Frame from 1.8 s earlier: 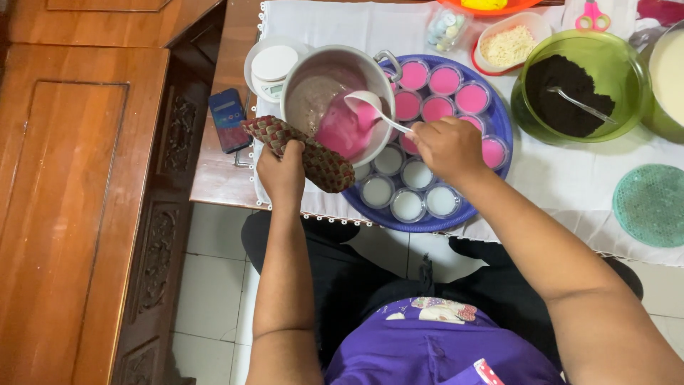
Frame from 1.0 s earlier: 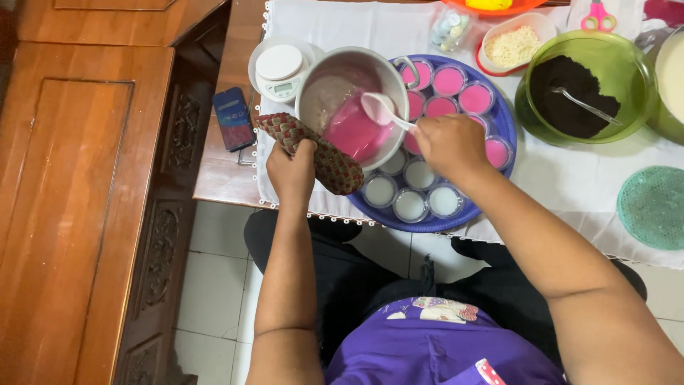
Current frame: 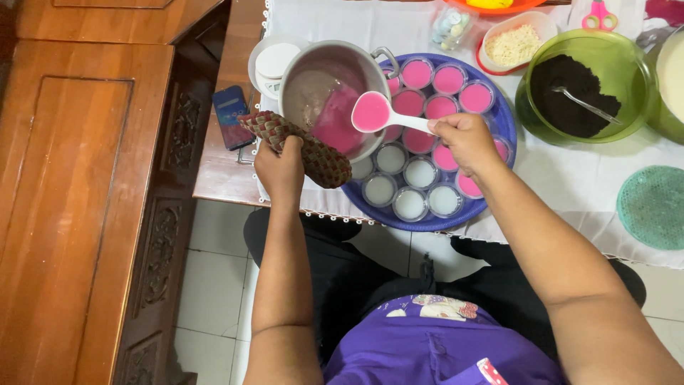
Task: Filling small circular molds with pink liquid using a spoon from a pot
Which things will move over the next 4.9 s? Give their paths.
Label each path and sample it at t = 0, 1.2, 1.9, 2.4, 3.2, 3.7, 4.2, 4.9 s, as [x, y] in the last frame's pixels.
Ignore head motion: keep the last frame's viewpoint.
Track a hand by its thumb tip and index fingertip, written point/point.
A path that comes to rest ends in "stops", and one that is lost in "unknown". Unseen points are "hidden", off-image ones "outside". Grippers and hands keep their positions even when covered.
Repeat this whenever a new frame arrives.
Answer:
metal pot: [335, 102] [307, 95] [307, 97] [305, 96] [302, 98] [301, 99] [307, 99] [331, 101]
white plastic spoon: [393, 119] [414, 123] [414, 123] [405, 113] [390, 95] [381, 101] [398, 90] [366, 113]
woven brown pot holder: [299, 148] [275, 148] [275, 148] [274, 148] [272, 150] [272, 152] [277, 149] [295, 147]
left hand: [299, 139]/[289, 145] [274, 136]/[266, 140] [276, 137]/[266, 141] [272, 138]/[263, 141] [272, 137]/[263, 143] [270, 139]/[262, 148] [278, 138]/[268, 144] [295, 137]/[284, 146]
right hand: [433, 125]/[428, 126] [442, 135]/[440, 134] [442, 135]/[440, 133] [435, 123]/[432, 126] [410, 103]/[412, 106] [400, 115]/[407, 120] [434, 106]/[434, 106] [385, 123]/[395, 126]

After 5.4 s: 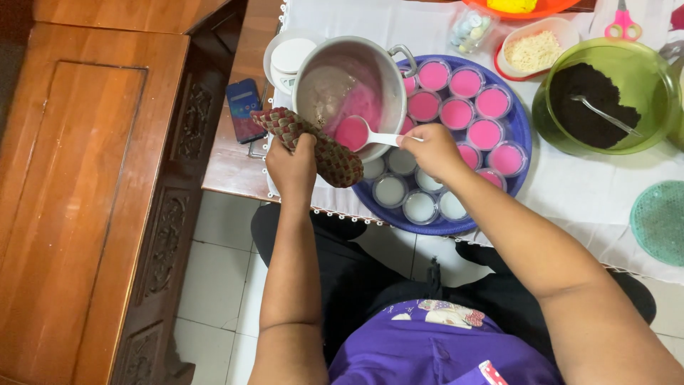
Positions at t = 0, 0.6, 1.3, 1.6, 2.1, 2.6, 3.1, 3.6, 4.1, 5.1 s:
metal pot: [349, 98] [329, 97] [302, 89] [302, 89] [305, 89] [305, 89] [307, 91] [309, 91] [308, 92] [303, 94]
white plastic spoon: [372, 137] [391, 112] [407, 100] [406, 101] [407, 101] [398, 111] [396, 123] [389, 126] [384, 128] [417, 96]
woven brown pot holder: [311, 145] [296, 145] [272, 144] [273, 145] stops
left hand: [313, 136]/[301, 143] [297, 135]/[283, 141] [272, 130]/[263, 137] [272, 131]/[262, 138] [274, 132]/[264, 138] [274, 130]/[264, 136] [278, 130]/[268, 139] [278, 130]/[267, 140] [277, 131]/[267, 139] [275, 137]/[265, 143]
right hand: [401, 142]/[403, 145] [432, 120]/[428, 123] [435, 109]/[432, 111] [430, 109]/[428, 111] [432, 111]/[428, 113] [428, 122]/[425, 123] [419, 134]/[420, 134] [408, 135]/[411, 133] [399, 137]/[410, 140] [454, 118]/[448, 121]

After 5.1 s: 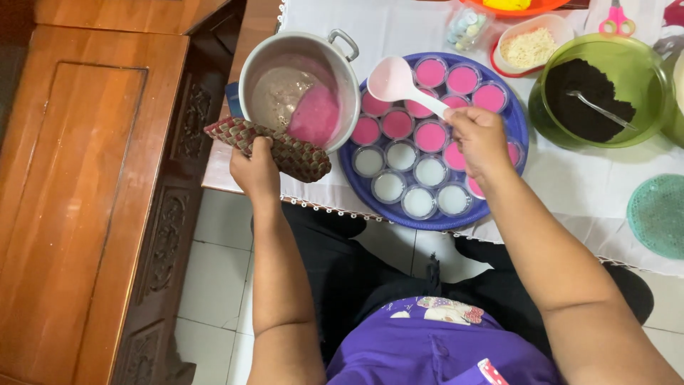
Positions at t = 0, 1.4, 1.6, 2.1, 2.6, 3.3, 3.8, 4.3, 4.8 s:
metal pot: [299, 92] [348, 102] [343, 98] [327, 97] [309, 90] [314, 91] [316, 91] stops
white plastic spoon: [413, 93] [367, 140] [366, 137] [387, 125] [398, 145] [398, 148] [398, 148] [399, 147] [424, 137]
woven brown pot holder: [271, 148] [313, 147] [307, 148] [297, 147] [280, 141] [283, 142] stops
left hand: [272, 135]/[262, 142] [316, 140]/[303, 145] [308, 140]/[294, 146] [297, 136]/[285, 140] [280, 132]/[267, 137] [283, 131]/[269, 139] [285, 132]/[271, 139] stops
right hand: [449, 114]/[444, 118] [393, 150]/[392, 153] [399, 149]/[395, 151] [421, 135]/[417, 137] [430, 157]/[426, 157] [425, 161]/[422, 161] [422, 160]/[421, 161] [423, 159]/[421, 161] [453, 152]/[452, 152]

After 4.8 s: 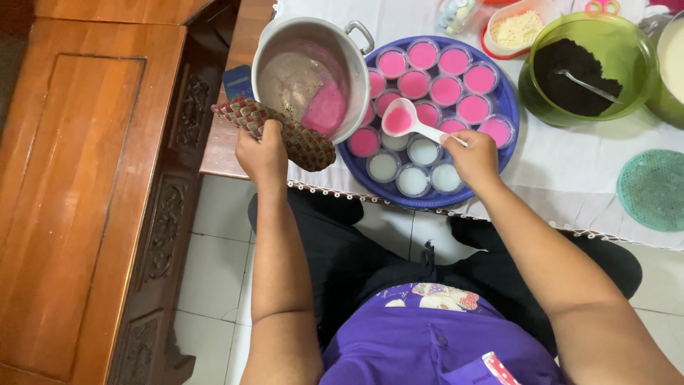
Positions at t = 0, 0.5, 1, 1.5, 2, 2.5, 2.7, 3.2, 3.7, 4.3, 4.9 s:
metal pot: [311, 81] [314, 83] [314, 85] [351, 92] [359, 95] [360, 92] [350, 88] [322, 81] [322, 83] [341, 89] [391, 98]
white plastic spoon: [417, 126] [426, 126] [416, 128] [357, 131] [391, 113] [385, 127] [395, 122] [427, 130] [421, 126] [406, 107] [396, 136]
woven brown pot holder: [278, 133] [281, 133] [282, 134] [311, 136] [318, 136] [318, 135] [309, 133] [286, 129] [287, 132] [302, 133] [345, 130]
left hand: [278, 120]/[265, 127] [281, 120]/[268, 127] [281, 124]/[268, 132] [312, 127]/[300, 133] [321, 129]/[309, 134] [320, 129]/[309, 131] [310, 126]/[299, 129] [288, 120]/[275, 124] [285, 125]/[274, 124] [304, 125]/[292, 131] [350, 124]/[336, 127]
right hand: [445, 141]/[445, 141] [451, 145]/[453, 141] [443, 149]/[445, 149] [387, 139]/[393, 139] [413, 125]/[421, 131] [415, 134]/[416, 136] [432, 132]/[428, 135] [457, 142]/[456, 144] [446, 144]/[447, 141] [440, 126]/[440, 126] [424, 148]/[426, 144]

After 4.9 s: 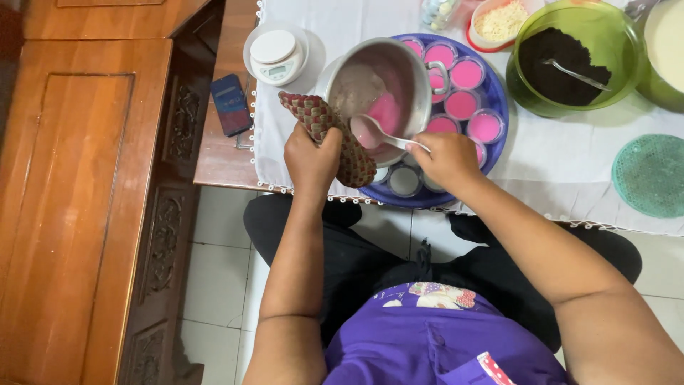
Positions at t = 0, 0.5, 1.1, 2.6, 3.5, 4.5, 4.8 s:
metal pot: [375, 102] [382, 105] [371, 94] [349, 87] [353, 90] [377, 102] [387, 105]
white plastic spoon: [385, 138] [401, 128] [403, 135] [451, 149] [456, 150] [465, 179] [462, 137]
woven brown pot holder: [331, 137] [340, 135] [328, 136] [309, 131] [313, 134] [334, 141] [341, 141]
left hand: [336, 130]/[323, 133] [350, 131]/[333, 130] [334, 133]/[320, 132] [311, 126]/[299, 130] [314, 129]/[303, 129] [338, 135]/[326, 136] [348, 136]/[335, 136]
right hand: [413, 149]/[415, 144] [425, 151]/[428, 151] [435, 150]/[430, 149] [479, 166]/[479, 166] [484, 168]/[485, 166] [494, 202]/[498, 208] [493, 165]/[492, 164]

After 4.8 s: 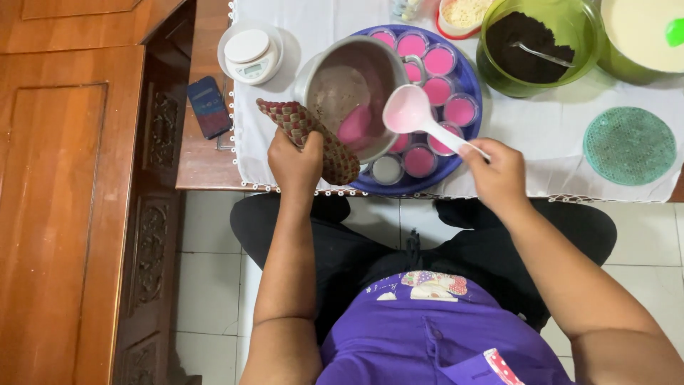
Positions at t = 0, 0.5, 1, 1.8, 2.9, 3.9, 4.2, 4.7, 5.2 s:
metal pot: [353, 98] [370, 106] [372, 108] [357, 91] [338, 90] [333, 99] [339, 98] [369, 101] [379, 102]
white plastic spoon: [431, 125] [395, 115] [390, 129] [394, 134] [454, 157] [438, 163] [446, 160] [400, 99] [371, 135]
woven brown pot holder: [311, 139] [326, 140] [329, 140] [318, 137] [301, 136] [297, 143] [302, 142] [324, 143] [335, 143]
left hand: [317, 133]/[304, 134] [334, 137]/[317, 137] [338, 138]/[321, 137] [329, 137]/[310, 131] [307, 135]/[290, 128] [303, 140]/[288, 135] [306, 141]/[291, 137] [338, 149]/[316, 137] [346, 149]/[325, 137]
right hand: [463, 149]/[462, 149] [420, 139]/[422, 136] [416, 147]/[421, 146] [426, 148]/[423, 150] [479, 177]/[479, 176] [465, 185]/[470, 187] [473, 182]/[480, 193] [425, 122]/[431, 127] [403, 153]/[400, 156]

